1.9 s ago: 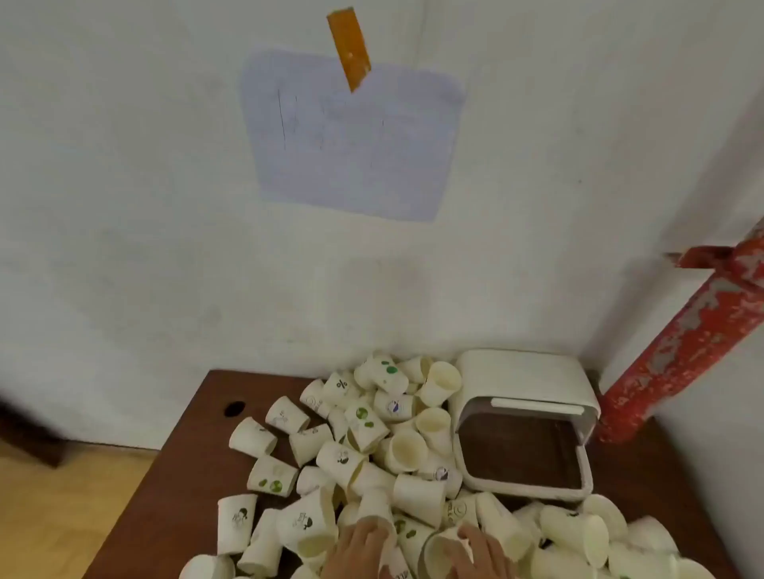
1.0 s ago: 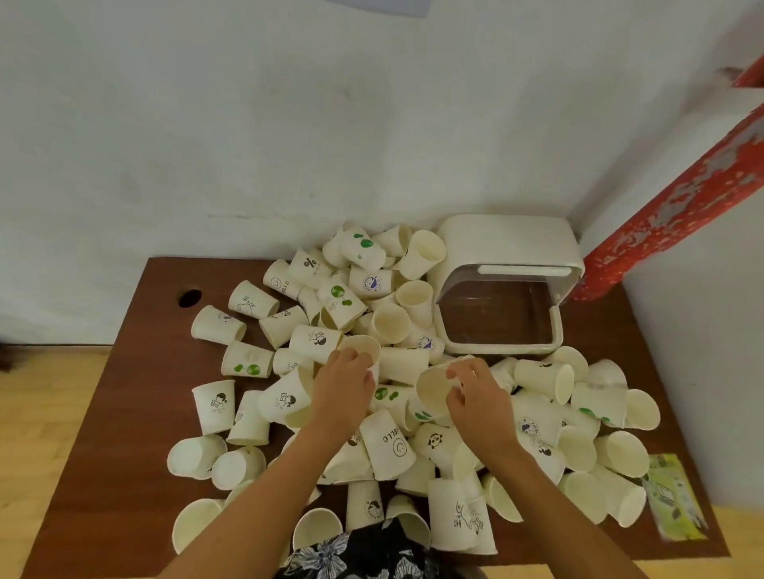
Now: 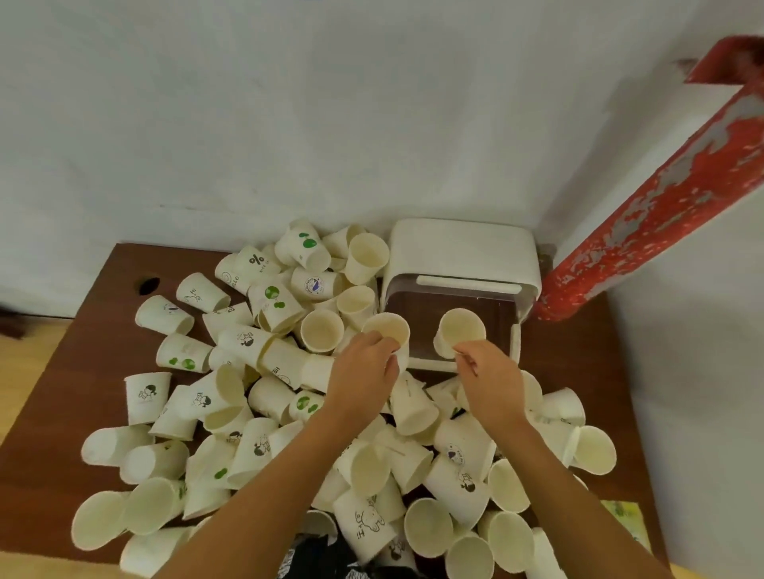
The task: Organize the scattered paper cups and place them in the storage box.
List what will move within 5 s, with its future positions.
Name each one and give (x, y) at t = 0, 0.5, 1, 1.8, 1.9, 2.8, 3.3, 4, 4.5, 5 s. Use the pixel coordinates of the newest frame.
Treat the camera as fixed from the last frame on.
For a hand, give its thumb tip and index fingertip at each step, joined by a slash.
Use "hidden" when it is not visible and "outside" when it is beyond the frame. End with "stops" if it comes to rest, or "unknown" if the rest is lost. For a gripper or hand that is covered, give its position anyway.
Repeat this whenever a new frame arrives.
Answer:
white paper cup: (387, 335) (406, 331) (406, 339) (412, 339) (412, 339) (412, 339) (412, 339) hidden hidden hidden
white paper cup with green leaves: (460, 333) (447, 335) (445, 340) (440, 342) (440, 342) (440, 342) (440, 342) hidden hidden hidden
white paper cup: (321, 331) (321, 331) (321, 331) (318, 332) (318, 332) (356, 323) (403, 314) (411, 334) stops
white paper cup: (412, 406) (412, 406) (412, 406) (408, 399) (409, 401) (458, 354) (462, 332) (448, 342) stops
white paper cup: hidden hidden hidden hidden hidden hidden (397, 393) (397, 393) (376, 422) (397, 353)
white paper cup with blue logo: hidden hidden hidden hidden hidden hidden (462, 439) (462, 439) (462, 437) (460, 387)
left hand: (393, 353)/(395, 348) (410, 341)/(414, 336) (411, 347)/(413, 340) (321, 358)/(327, 345) (319, 357)/(326, 344) (357, 350)/(356, 347) (409, 333)/(410, 332) (396, 373)/(404, 365) (374, 402)/(394, 393) (390, 364)/(392, 363)
right hand: (462, 354)/(454, 347) (452, 351)/(445, 349) (455, 363)/(449, 357) (420, 408)/(425, 434) (411, 409)/(412, 433) (456, 373)/(460, 362) (465, 349)/(461, 342) (477, 386)/(474, 394) (471, 432)/(493, 426) (472, 387)/(474, 377)

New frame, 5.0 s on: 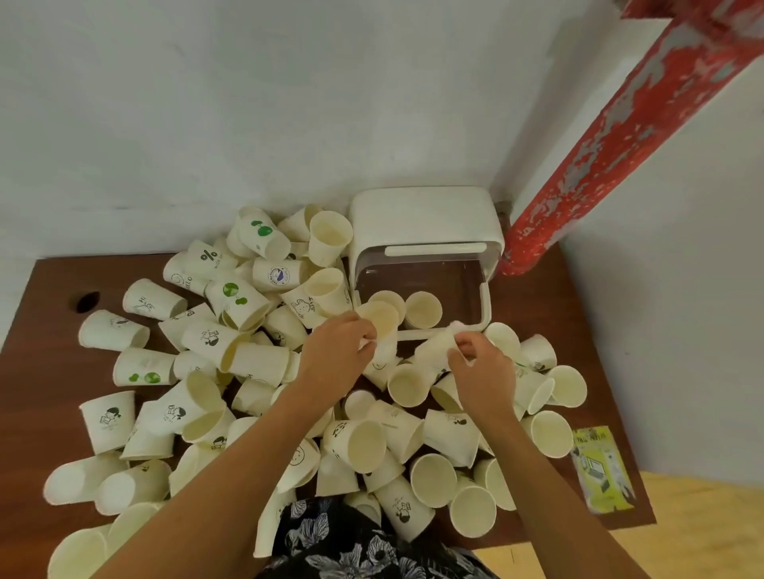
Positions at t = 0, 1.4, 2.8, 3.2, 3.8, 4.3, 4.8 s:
white paper cup: (377, 327) (388, 311) (388, 311) (388, 311) hidden hidden hidden
white paper cup with blue logo: (442, 350) (424, 309) (424, 309) (424, 309) hidden hidden hidden
white paper cup: (357, 443) (357, 443) (372, 404) (363, 314) (384, 300) (387, 309) (387, 309)
white paper cup with cartoon print: (451, 436) (451, 436) (444, 403) (446, 328) (430, 302) stops
left hand: (372, 339)/(373, 338) (376, 388)/(375, 375) (370, 426)/(364, 424) (367, 333)/(371, 324) (391, 315)/(395, 303) (382, 373)/(387, 363) (364, 495)/(364, 480)
right hand: (454, 347)/(454, 338) (450, 385)/(448, 375) (458, 403)/(456, 419) (451, 339)/(445, 339) (436, 316)/(431, 306) (459, 378)/(453, 378) (464, 492)/(455, 484)

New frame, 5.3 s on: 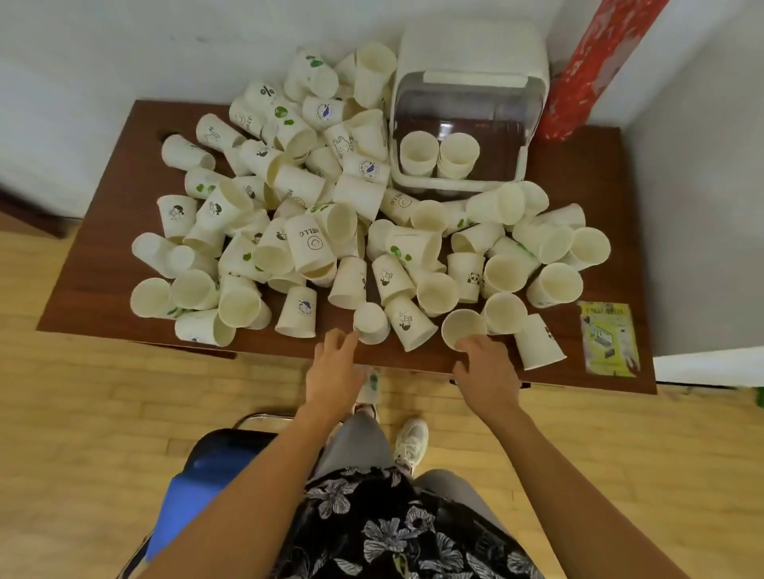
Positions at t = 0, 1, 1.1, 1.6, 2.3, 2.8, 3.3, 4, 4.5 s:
white paper cup: (371, 322) (387, 303) (387, 303) (377, 294) (411, 189) (409, 123) (419, 143) (423, 151) (421, 150)
white paper cup with green print: (464, 331) (456, 314) (457, 313) (464, 306) (458, 176) (480, 129) (457, 139) (452, 155) (456, 156)
left hand: (360, 368)/(356, 333) (387, 321)/(365, 283) (387, 319)/(371, 286) (396, 300)/(365, 277) (415, 180)/(408, 156) (408, 136)/(404, 133) (421, 152)/(416, 129) (433, 151)/(420, 127) (422, 209)/(430, 194)
right hand: (463, 361)/(458, 343) (455, 318)/(453, 313) (455, 318)/(453, 313) (463, 315)/(463, 306) (453, 194)/(449, 191) (477, 146)/(472, 143) (466, 146)/(471, 132) (446, 158)/(456, 139) (456, 204)/(450, 203)

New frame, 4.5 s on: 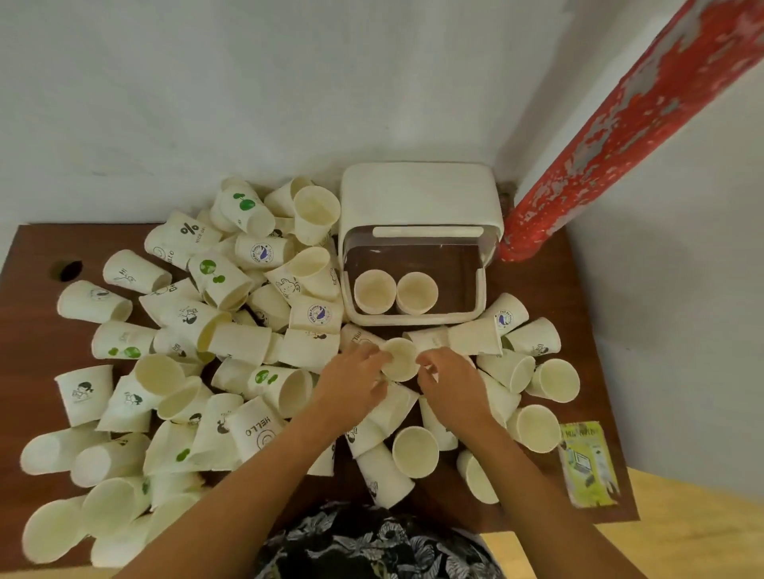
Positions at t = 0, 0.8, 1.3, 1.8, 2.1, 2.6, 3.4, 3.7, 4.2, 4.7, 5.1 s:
white paper cup with green print: (392, 406) (401, 409) (367, 368) (364, 284) (370, 278) (381, 293) (381, 293) (381, 293) (381, 293) hidden hidden
white paper cup: (415, 451) (412, 444) (433, 382) (442, 290) (428, 284) (416, 291) (416, 291) (416, 291) (416, 291) hidden hidden
white paper cup: (400, 359) (400, 359) (400, 359) (400, 359) (400, 359) (400, 359) (397, 343) (390, 327) (368, 277) (379, 285) (377, 294)
white paper cup: (444, 378) (444, 378) (444, 378) (444, 378) (444, 378) (444, 378) (445, 372) (442, 364) (444, 289) (418, 290) (418, 290)
left hand: (388, 379)/(394, 355) (379, 433)/(398, 420) (364, 388)/(365, 385) (362, 308)/(363, 299) (368, 299)/(368, 289) (400, 355)/(402, 339) (403, 351)/(403, 348) (396, 338)/(396, 332) (368, 301)/(376, 293) (379, 299)/(383, 289) (364, 371)/(368, 354)
right hand: (423, 366)/(416, 361) (427, 468)/(415, 462) (436, 411)/(432, 399) (449, 323)/(440, 313) (438, 313)/(432, 295) (459, 354)/(451, 344) (448, 373)/(444, 358) (463, 357)/(460, 349) (460, 307)/(467, 293) (448, 300)/(451, 290) (433, 371)/(429, 369)

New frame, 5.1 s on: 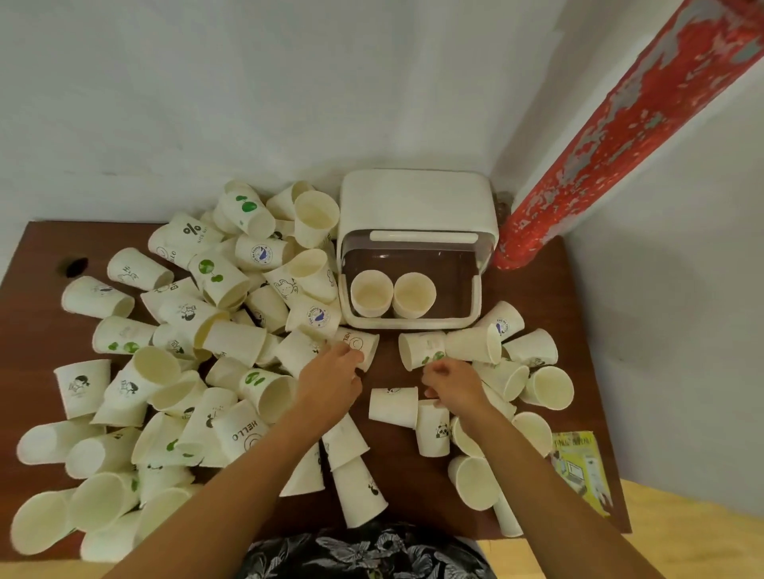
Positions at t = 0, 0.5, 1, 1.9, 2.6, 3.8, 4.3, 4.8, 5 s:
white paper cup: (300, 353) (300, 353) (303, 360) (349, 299) (362, 274) (369, 294) (369, 294) hidden hidden
white paper cup with blue logo: (394, 406) (384, 412) (372, 412) (409, 325) (413, 292) (411, 298) (411, 298) hidden hidden
white paper cup with green circles: (342, 387) (342, 387) (342, 387) (342, 387) (342, 387) (348, 381) (359, 347) (374, 279) (374, 280)
white paper cup with panda print: (433, 427) (433, 427) (433, 427) (433, 427) (433, 427) (387, 431) (401, 342) (433, 284) (430, 280)
left hand: (358, 372)/(362, 355) (328, 412)/(335, 375) (294, 367)/(307, 340) (347, 315)/(345, 315) (363, 294)/(364, 286) (348, 387)/(340, 350) (358, 363)/(352, 311) (366, 296)/(362, 292) (366, 296)/(364, 293)
right hand: (426, 374)/(423, 372) (405, 417)/(411, 399) (393, 412)/(392, 399) (421, 333)/(417, 324) (424, 305)/(421, 301) (386, 421)/(389, 414) (407, 346)/(409, 346) (439, 301)/(436, 294) (434, 298)/(430, 294)

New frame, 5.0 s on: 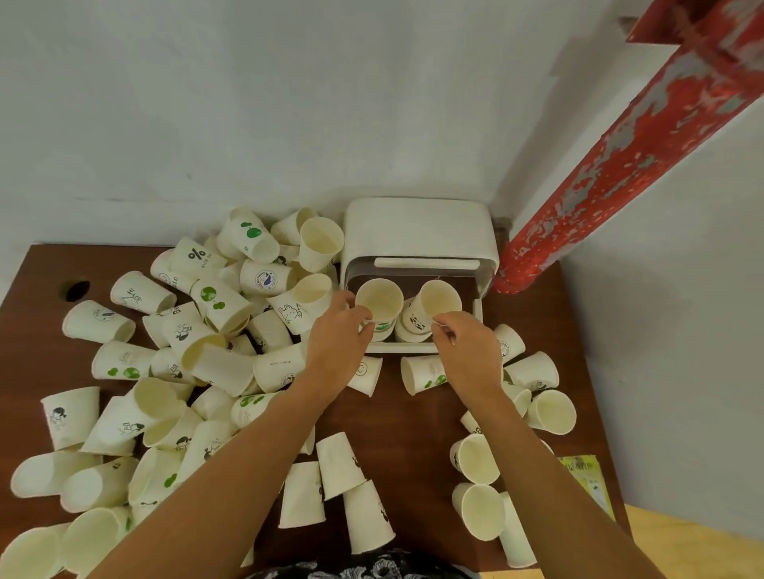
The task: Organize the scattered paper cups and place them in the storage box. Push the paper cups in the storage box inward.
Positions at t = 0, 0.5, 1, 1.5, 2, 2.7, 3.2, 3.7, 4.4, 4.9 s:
white paper cup with green circles: (378, 306) (375, 314) (376, 316) (391, 298) (406, 283) stops
white paper cup with panda print: (433, 306) (420, 310) (419, 308) (434, 299) (448, 282) stops
white paper cup with smiley: (364, 374) (364, 374) (364, 374) (364, 374) (364, 374) (361, 377) (353, 374) (354, 371) (370, 316) (365, 314)
white paper cup with green globes: (424, 374) (424, 374) (424, 374) (424, 374) (424, 374) (424, 373) (423, 380) (398, 368) (424, 317) (392, 312)
left hand: (371, 322)/(368, 319) (380, 315)/(357, 293) (384, 324)/(362, 298) (399, 306)/(381, 294) (411, 294)/(396, 285) (360, 401)/(379, 384) (346, 388)/(367, 364) (350, 374)/(350, 368) (362, 337)/(364, 335) (352, 346)/(353, 341)
right hand: (438, 324)/(433, 319) (416, 324)/(438, 300) (413, 318)/(433, 292) (423, 311)/(447, 293) (439, 289)/(449, 287) (425, 398)/(420, 376) (427, 396)/(405, 366) (411, 383)/(413, 381) (431, 340)/(431, 333) (393, 335)/(390, 330)

